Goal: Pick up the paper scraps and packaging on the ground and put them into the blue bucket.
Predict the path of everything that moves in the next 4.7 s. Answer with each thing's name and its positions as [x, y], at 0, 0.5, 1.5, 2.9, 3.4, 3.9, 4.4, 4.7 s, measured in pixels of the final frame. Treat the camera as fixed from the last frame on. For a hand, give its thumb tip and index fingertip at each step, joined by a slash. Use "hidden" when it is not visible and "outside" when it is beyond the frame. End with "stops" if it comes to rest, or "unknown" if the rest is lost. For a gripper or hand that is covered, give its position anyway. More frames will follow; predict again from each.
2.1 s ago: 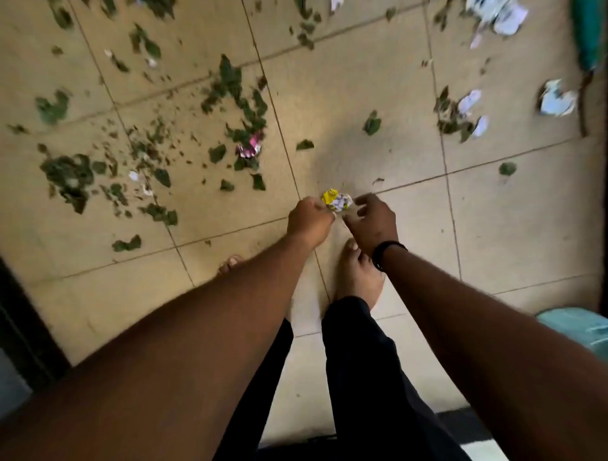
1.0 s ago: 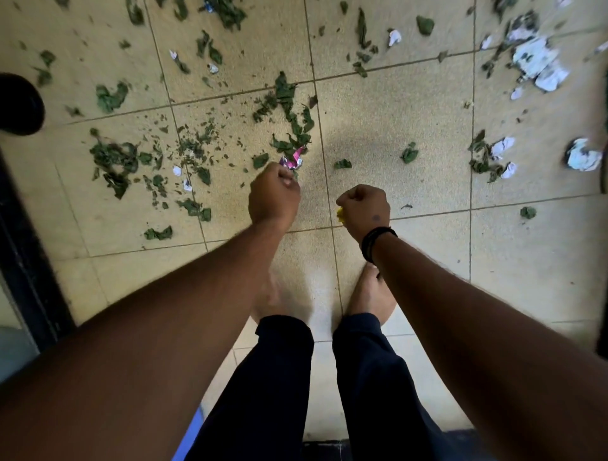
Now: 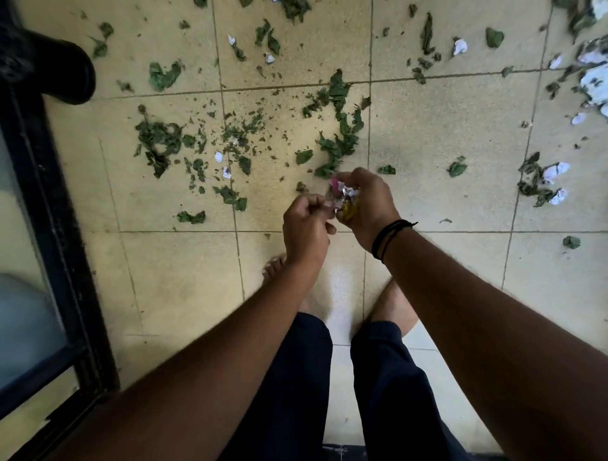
yellow and white wrapper bunch: [349, 202] [309, 206] [363, 221] hidden hidden [569, 259] outside hidden
pink-purple wrapper: [337, 187] [285, 203] hidden hidden hidden outside hidden hidden
tiny white paper scrap: [219, 157] [219, 157] [364, 198] hidden hidden hidden hidden hidden
white paper scrap: [556, 171] [556, 171] [556, 171] [555, 169] outside outside hidden hidden
white paper scrap: [559, 197] [559, 197] [559, 197] [565, 194] outside outside hidden hidden
left hand: [322, 208]/[327, 206] [235, 185]/[216, 169] [357, 198]/[362, 188] [562, 168]/[554, 159] outside outside unknown
right hand: [337, 188]/[330, 185] [281, 188]/[277, 185] [359, 207]/[348, 191] [571, 193]/[571, 204] outside outside unknown

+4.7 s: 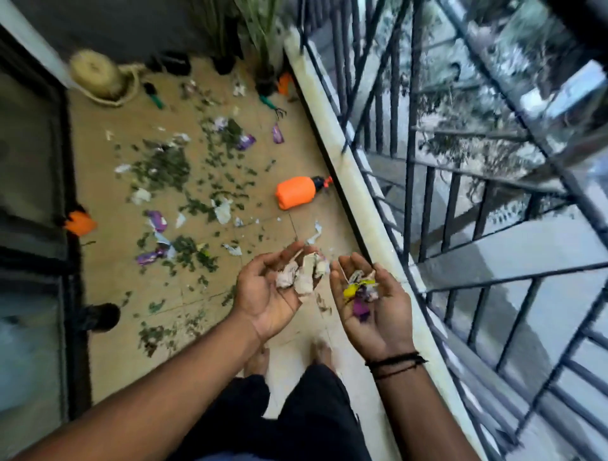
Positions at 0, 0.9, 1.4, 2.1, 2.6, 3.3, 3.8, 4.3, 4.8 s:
yellow and white wrapper bunch: [359, 286] [121, 313] outside outside outside outside outside hidden hidden
pink-purple wrapper: [361, 309] [102, 380] outside outside outside hidden hidden hidden hidden
white paper scrap: [286, 276] outside outside outside outside hidden hidden hidden hidden
crumpled white paper: [308, 272] outside outside outside outside outside outside hidden hidden
left hand: [284, 257]/[309, 251] outside outside outside outside outside outside outside [240, 381]/[246, 377]
right hand: [370, 267]/[351, 262] [35, 361]/outside outside outside outside outside outside [243, 395]/[237, 410] [356, 345]/[347, 356]

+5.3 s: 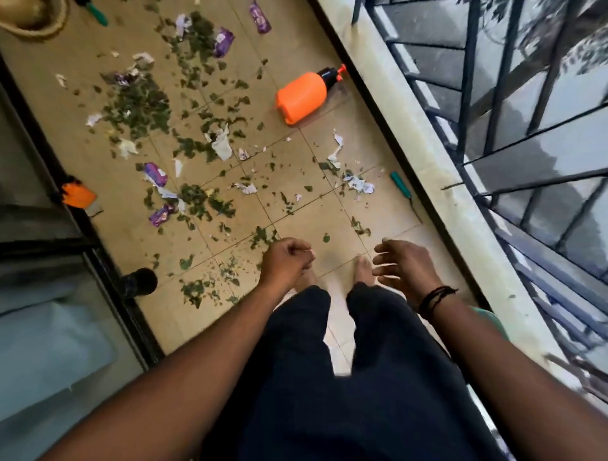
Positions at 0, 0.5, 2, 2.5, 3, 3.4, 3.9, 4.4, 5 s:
left hand: [312, 251]/[312, 247] [305, 198]/[298, 195] [356, 190]/[354, 189] [354, 179]/[352, 182] [356, 180]/[353, 181] [348, 175]/[346, 176] [352, 179]/[353, 180] [349, 173]/[350, 174] [343, 171]/[345, 172]
right hand: [379, 241]/[371, 251] [365, 206]/[368, 200] [369, 192]/[369, 189] [371, 183]/[370, 184] [365, 188]/[365, 186] [361, 196]/[362, 194] [363, 188]/[361, 186] [361, 191]/[360, 191] [370, 191]/[367, 189]

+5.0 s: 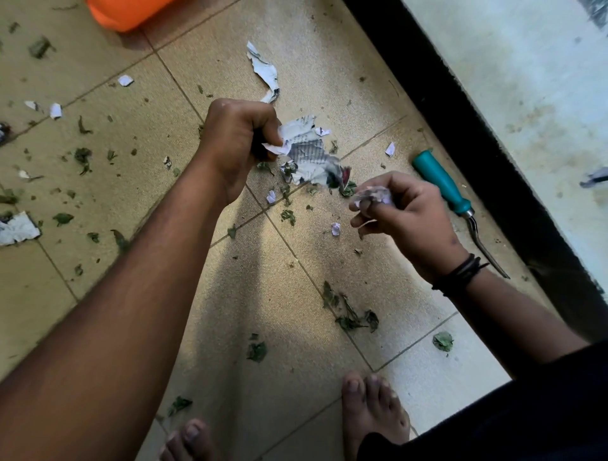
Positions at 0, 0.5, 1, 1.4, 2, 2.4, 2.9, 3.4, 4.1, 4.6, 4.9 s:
torn printed paper: [307, 152] [336, 175] [375, 203] [389, 205] [382, 217] [383, 216] [354, 229] [375, 208] [361, 215] hidden hidden
crumpled pinkish-white paper: [298, 172] [298, 172] [298, 172] [298, 172] [283, 149] [260, 115] [255, 198] [257, 193] [250, 193] outside hidden
left hand: [275, 142]/[279, 144] [310, 165]/[296, 163] [370, 204]/[357, 188] [285, 177]/[280, 166] [294, 149]/[287, 156] [271, 121]/[278, 136] [274, 195]/[258, 186] [260, 189]/[252, 193] [260, 186]/[249, 190] unknown
right hand: [367, 205]/[359, 199] [383, 167]/[364, 166] [365, 187]/[358, 185] [381, 180]/[370, 188] [375, 189]/[362, 199] [356, 192]/[359, 202] [332, 234]/[335, 229] [341, 217]/[343, 213] [343, 189]/[335, 192] unknown

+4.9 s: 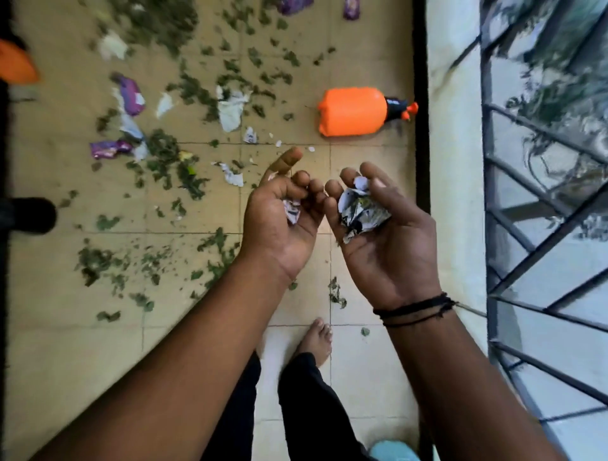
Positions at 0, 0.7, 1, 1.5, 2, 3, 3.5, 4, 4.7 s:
torn printed paper: [361, 209] outside outside outside outside hidden hidden hidden hidden
crumpled pinkish-white paper: [292, 210] outside outside outside outside hidden hidden hidden hidden
left hand: [307, 195]/[306, 158] outside outside outside outside [196, 360]/[212, 366] [326, 314]/[320, 312] [329, 244]/[338, 238] [354, 196]/[356, 193]
right hand: [367, 187]/[361, 172] outside outside outside outside [229, 353]/[216, 374] [343, 270]/[336, 285] [351, 262]/[351, 258] [371, 258]/[370, 256]

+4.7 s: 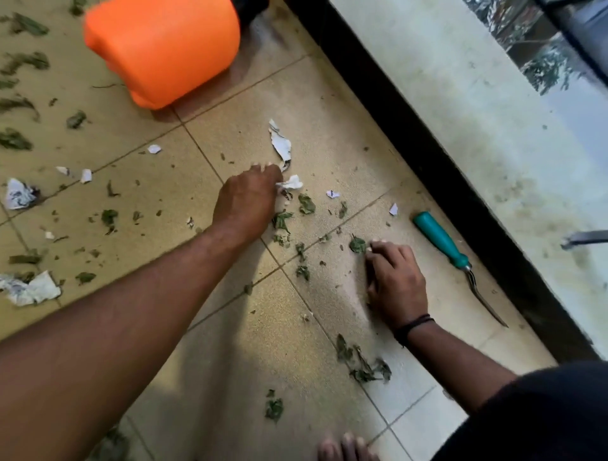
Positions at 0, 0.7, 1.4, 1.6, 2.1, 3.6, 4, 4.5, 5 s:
long torn white paper strip: [283, 160] [276, 151] [276, 151] [276, 153] [297, 202] [240, 199] [255, 211] [266, 220] [263, 236]
small flat white paper scrap: [154, 148] [154, 148] [154, 148] [154, 148] [154, 148] [159, 148] [193, 143] hidden hidden
left hand: [276, 179]/[277, 172] [272, 161]/[266, 164] [274, 172]/[269, 170] [281, 167]/[278, 172] [280, 199]/[295, 196] [159, 154]/[158, 150] [199, 151]/[200, 151] [189, 214]/[194, 203] [195, 227]/[195, 225]
right hand: [373, 260]/[370, 258] [389, 212]/[386, 216] [333, 189]/[321, 184] [331, 190]/[317, 183] [324, 205]/[314, 194] [244, 162]/[207, 182] [264, 177]/[227, 194] [270, 194]/[236, 204] [266, 204]/[232, 220]

